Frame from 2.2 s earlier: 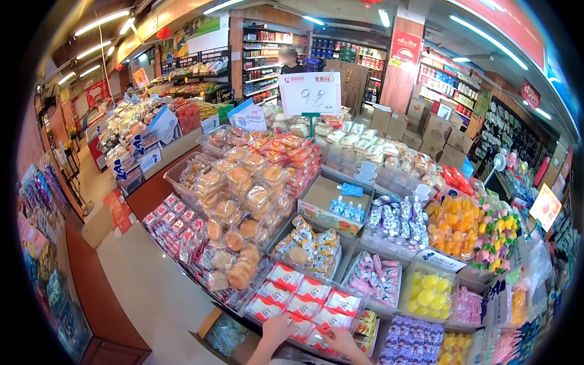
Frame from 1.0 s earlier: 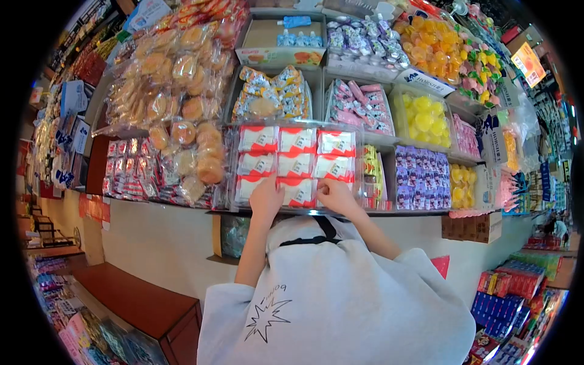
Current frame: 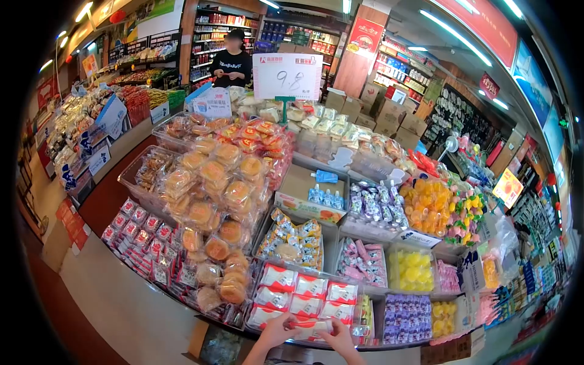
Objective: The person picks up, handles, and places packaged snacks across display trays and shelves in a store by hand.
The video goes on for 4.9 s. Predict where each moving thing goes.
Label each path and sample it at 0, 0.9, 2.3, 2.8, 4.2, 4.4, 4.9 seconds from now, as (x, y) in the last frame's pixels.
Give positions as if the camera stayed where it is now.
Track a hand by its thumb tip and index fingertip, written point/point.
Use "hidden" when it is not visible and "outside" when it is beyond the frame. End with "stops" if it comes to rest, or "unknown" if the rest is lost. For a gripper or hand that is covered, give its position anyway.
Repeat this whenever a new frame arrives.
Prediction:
red and white snack packet: (308, 328) (378, 357) outside hidden hidden hidden hidden
left hand: (301, 331)/(295, 322) (372, 362)/(365, 354) outside unknown
right hand: (319, 332)/(324, 321) (383, 359)/(387, 352) outside unknown

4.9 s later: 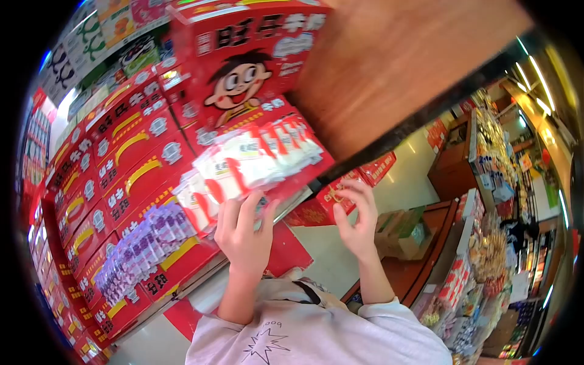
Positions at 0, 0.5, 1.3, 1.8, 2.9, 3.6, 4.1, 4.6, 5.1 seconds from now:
red and white snack packet: (451, 294) (451, 294) (451, 294) (451, 294) (451, 294) (450, 292) (451, 292) (458, 295) (437, 327)
left hand: (275, 206)/(263, 196) (398, 271)/(400, 265) (435, 263)/(436, 260) (440, 254)/(441, 254) (466, 290)/(464, 292) (454, 285)/(455, 289) (455, 286)/(456, 289) (461, 289)/(463, 291) (443, 323)/(442, 327)
right hand: (337, 205)/(342, 194) (422, 277)/(426, 273) (439, 268)/(440, 266) (449, 257)/(446, 255) (461, 300)/(461, 297) (454, 290)/(448, 296) (451, 294)/(451, 297) (460, 297)/(458, 301) (440, 328)/(437, 331)

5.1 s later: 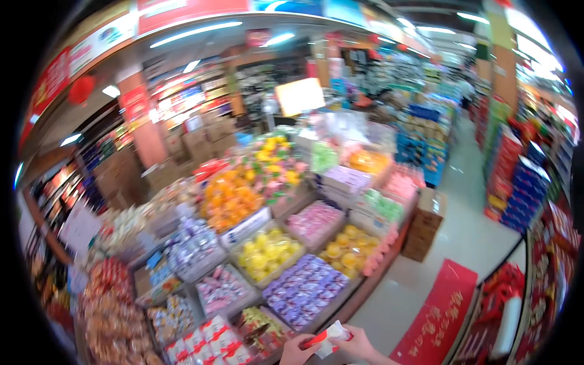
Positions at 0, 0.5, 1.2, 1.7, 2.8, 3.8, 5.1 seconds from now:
red and white snack packet: (326, 339) (413, 302) (487, 297) hidden hidden hidden hidden
left hand: (319, 344)/(315, 337) (404, 307)/(403, 301) (478, 294)/(481, 292) (520, 339)/(527, 336) unknown
right hand: (332, 340)/(331, 333) (420, 301)/(418, 301) (493, 296)/(490, 299) unknown

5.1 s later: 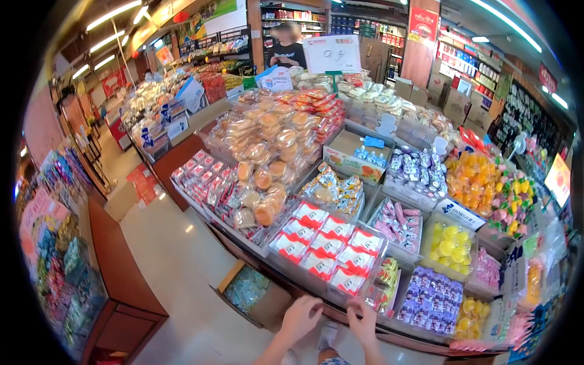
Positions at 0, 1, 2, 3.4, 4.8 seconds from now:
left hand: (322, 309)/(320, 303) (315, 254)/(310, 246) (315, 256)/(310, 253) outside unknown
right hand: (348, 310)/(350, 303) (342, 277)/(346, 267) (356, 273)/(358, 270) outside unknown

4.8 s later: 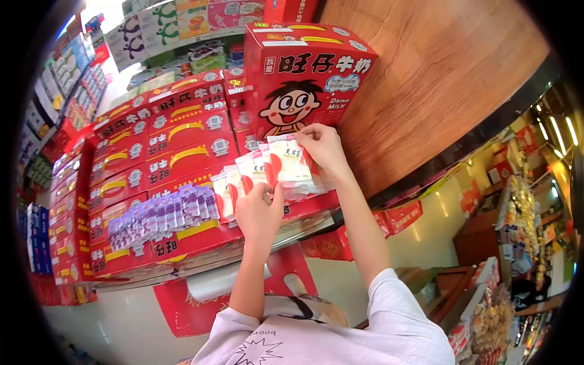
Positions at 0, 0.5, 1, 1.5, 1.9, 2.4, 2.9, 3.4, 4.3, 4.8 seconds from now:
red and white snack packet: (289, 162) (367, 258) (419, 345) (438, 340) (457, 326) (460, 353) (450, 359) (450, 357) (443, 360) (443, 360)
left hand: (278, 187)/(270, 194) (329, 239)/(326, 238) (398, 313)/(397, 311) (431, 315)/(429, 316) (453, 314)/(450, 314) (457, 345)/(458, 344) (449, 352)/(449, 352) (450, 352)/(449, 350) (452, 358)/(454, 358) outside
right hand: (299, 136)/(302, 136) (375, 266)/(374, 266) (394, 345)/(391, 345) (415, 343)/(412, 345) (438, 334)/(437, 335) (448, 358)/(449, 360) (443, 360)/(441, 362) (447, 358)/(444, 361) outside outside

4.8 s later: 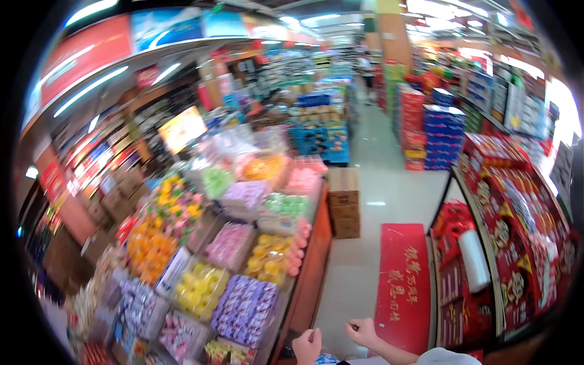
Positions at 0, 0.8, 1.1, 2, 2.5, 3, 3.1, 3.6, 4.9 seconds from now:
red and white snack packet: hidden hidden hidden (555, 252) (552, 253) (549, 271) (529, 301) outside outside
left hand: (315, 330)/(314, 333) (378, 243)/(378, 249) (412, 241)/(412, 247) (533, 251)/(536, 249) (544, 244)/(546, 246) (547, 256)/(548, 256) (533, 284)/(534, 285) outside outside
right hand: (345, 326)/(349, 329) (402, 265)/(403, 269) (439, 266)/(438, 271) (536, 288)/(535, 289) (560, 255)/(558, 259) (552, 284)/(550, 287) (527, 315)/(527, 318) outside outside

